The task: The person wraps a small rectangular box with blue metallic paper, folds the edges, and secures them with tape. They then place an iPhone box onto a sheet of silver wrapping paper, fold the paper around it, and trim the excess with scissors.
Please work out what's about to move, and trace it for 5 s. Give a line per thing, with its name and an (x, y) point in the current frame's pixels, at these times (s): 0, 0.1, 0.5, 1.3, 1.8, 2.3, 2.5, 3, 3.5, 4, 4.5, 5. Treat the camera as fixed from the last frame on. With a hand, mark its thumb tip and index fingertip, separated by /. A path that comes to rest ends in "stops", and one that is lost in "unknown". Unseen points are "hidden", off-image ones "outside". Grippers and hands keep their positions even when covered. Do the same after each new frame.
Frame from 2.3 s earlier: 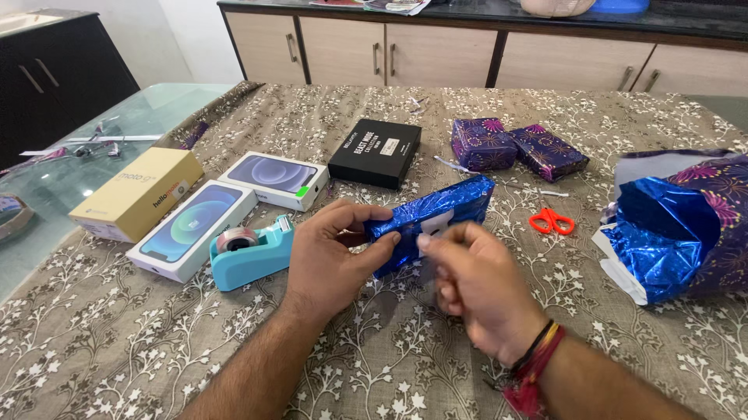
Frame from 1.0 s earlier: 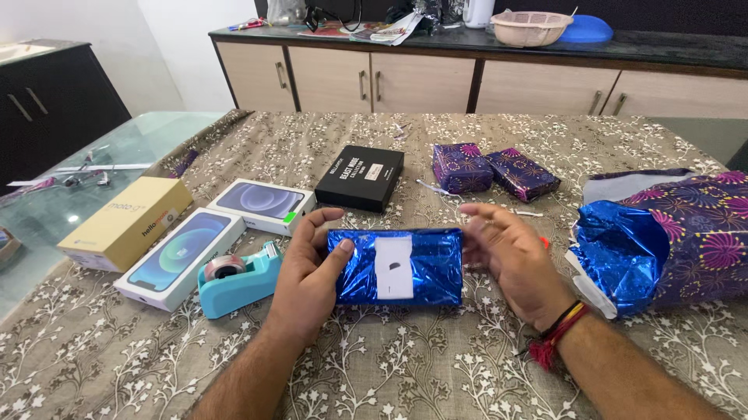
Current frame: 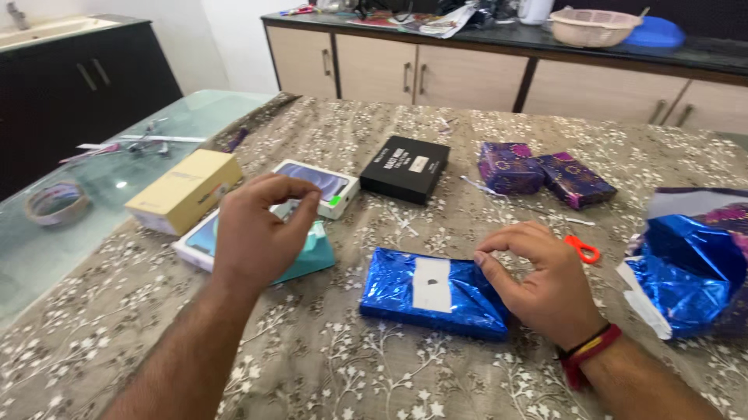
strip of clear tape: hidden hidden hidden hidden (308, 211) (317, 221) (328, 217) (475, 239) (467, 242) (468, 235) (471, 246) (496, 233)
left hand: (313, 195)/(314, 190) (283, 198)/(286, 193) (280, 205)/(277, 197) (262, 197)/(274, 198) (296, 216)/(292, 208) (305, 224)/(298, 210) (306, 225)/(298, 212) (365, 232)/(365, 215) (473, 253)/(467, 237) (442, 227)/(444, 226) (459, 244)/(465, 242) (426, 270)/(418, 219)
right hand: (481, 261)/(482, 254) (469, 263)/(471, 254) (333, 240)/(331, 233) (315, 221)/(316, 229) (327, 218)/(343, 219) (326, 229)/(332, 232) (335, 221)/(340, 222) (495, 253)/(472, 245) (492, 270)/(468, 253) (503, 252)/(487, 227) (475, 254)/(475, 225) (510, 229)/(507, 202)

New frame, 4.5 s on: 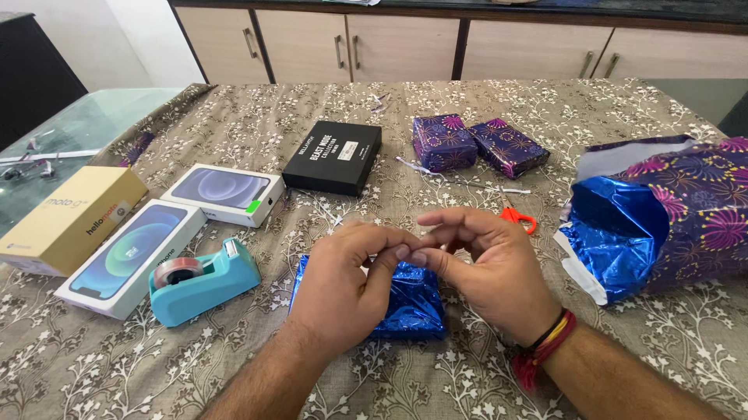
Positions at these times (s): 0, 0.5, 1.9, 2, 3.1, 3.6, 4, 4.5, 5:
box wrapped in blue metallic paper: (388, 303) (388, 303) (374, 258) (374, 259) (380, 253) (380, 252) (379, 253) stops
strip of clear tape: (415, 249) (444, 227) (449, 220) (454, 217) (423, 261) (421, 264) (419, 268) hidden hidden
left hand: (401, 250)/(408, 246) (370, 282)/(359, 223) (399, 246)/(369, 231) (402, 249)/(369, 234) (402, 257)/(371, 230) (400, 258)/(372, 232) (404, 257)/(372, 231) (404, 256)/(372, 230) (352, 220)/(351, 205)
right hand: (421, 257)/(418, 224) (458, 221)/(453, 191) (456, 241)/(494, 154) (472, 221)/(503, 157) (430, 243)/(458, 234) (428, 250)/(453, 235) (422, 262)/(446, 247) (416, 282)/(447, 237) (429, 277)/(423, 238)

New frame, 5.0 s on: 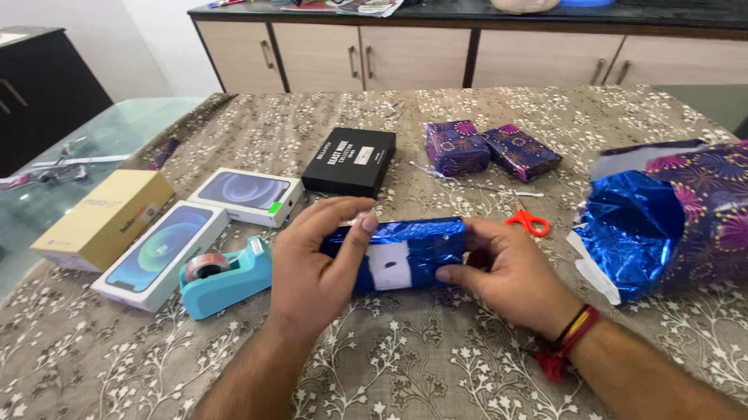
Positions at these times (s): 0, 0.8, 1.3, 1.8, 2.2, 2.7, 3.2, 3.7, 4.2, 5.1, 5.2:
box wrapped in blue metallic paper: (388, 254) (396, 248) (378, 286) stops
strip of clear tape: hidden hidden hidden hidden hidden hidden (247, 233) (266, 246) (299, 223) (362, 239) (363, 240)
left hand: (368, 220)/(367, 206) (369, 243)/(351, 210) (279, 241)/(282, 227) (211, 235)/(212, 226) (215, 245)/(224, 230) (219, 247)/(225, 223) (224, 243)/(234, 223) (232, 257)/(250, 245) (234, 252)/(246, 235) (361, 242)/(352, 240) (362, 238)/(355, 236)
right hand: (441, 277)/(434, 239) (433, 292)/(453, 183) (473, 272)/(453, 200) (312, 259)/(311, 250) (244, 242)/(246, 241) (258, 244)/(250, 246) (264, 232)/(281, 235) (273, 244)/(286, 250) (308, 217)/(306, 221) (378, 256)/(364, 246) (380, 257)/(363, 247)

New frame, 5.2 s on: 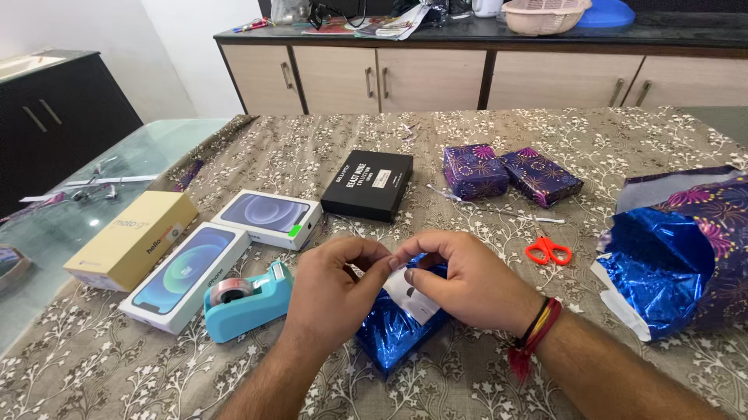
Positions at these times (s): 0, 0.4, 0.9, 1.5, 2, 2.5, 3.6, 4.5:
box wrapped in blue metallic paper: (407, 312) (407, 312) (407, 312) (407, 312) (407, 312) (407, 312) (407, 312) (420, 305)
strip of clear tape: (394, 261) (397, 247) (386, 254) (389, 255) (392, 257) (390, 251) (385, 274) (403, 265)
left hand: (393, 260)/(386, 257) (374, 251)/(382, 253) (370, 252)/(381, 256) (371, 251)/(382, 255) (380, 261)/(381, 268) (374, 256)/(377, 262) (379, 283)/(384, 278) (380, 285)/(392, 274)
right hand: (411, 279)/(393, 268) (422, 248)/(410, 216) (400, 259)/(389, 254) (404, 263)/(396, 254) (402, 252)/(404, 254) (405, 249)/(413, 260) (388, 274)/(407, 277) (408, 261)/(423, 229)

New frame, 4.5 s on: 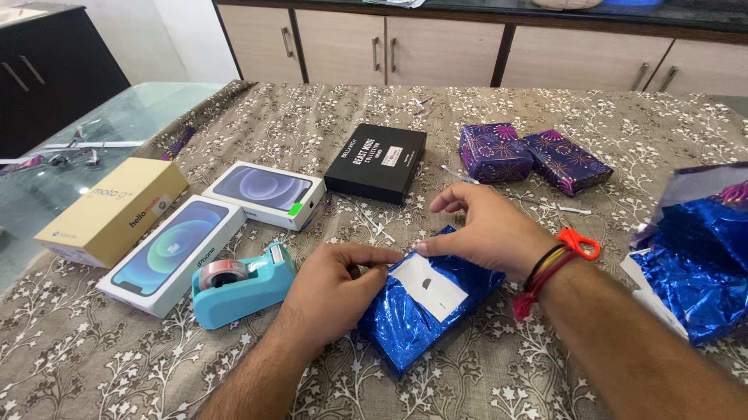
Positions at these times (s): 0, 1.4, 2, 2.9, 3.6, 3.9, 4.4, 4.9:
box wrapped in blue metallic paper: (428, 299) (465, 307) (448, 277) (448, 248) (447, 259) (449, 259) (449, 254) (459, 249)
left hand: (384, 275)/(398, 263) (408, 350)/(415, 223) (375, 288)/(392, 241) (398, 288)/(368, 201) (395, 275)/(385, 215) (397, 282)/(367, 201) (389, 260)/(382, 212) (409, 269)/(405, 208)
right hand: (416, 250)/(432, 216) (488, 347)/(469, 232) (495, 290)/(488, 251) (506, 238)/(491, 258) (481, 290)/(479, 220) (484, 289)/(481, 220) (486, 262)/(486, 226) (473, 263)/(500, 214)

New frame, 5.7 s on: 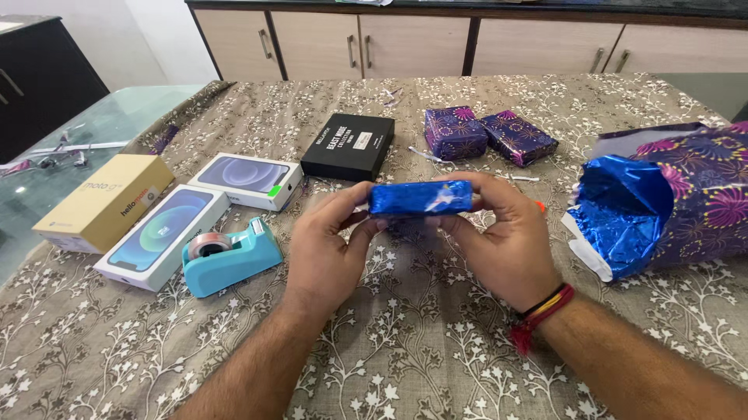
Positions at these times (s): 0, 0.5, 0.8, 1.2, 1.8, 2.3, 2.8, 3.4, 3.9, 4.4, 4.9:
box wrapped in blue metallic paper: (418, 202) (405, 209) (396, 211) (399, 202) (390, 204) (396, 209) (400, 202) (410, 197) (405, 192) (370, 197) (402, 217)
left hand: (380, 220)/(376, 182) (389, 222)/(377, 169) (376, 222)/(368, 190) (372, 222)/(352, 181) (363, 227)/(349, 192) (346, 217)/(318, 161) (347, 212)/(342, 181) (361, 224)/(351, 188) (368, 227)/(360, 195) (387, 240)/(388, 223) (337, 199)/(364, 200)
right hand: (432, 220)/(440, 184) (434, 227)/(437, 187) (435, 231)/(429, 187) (444, 216)/(445, 188) (426, 238)/(448, 176) (462, 201)/(457, 194) (462, 208)/(463, 166) (467, 201)/(464, 169) (440, 212)/(455, 151) (425, 220)/(418, 185) (439, 234)/(474, 154)

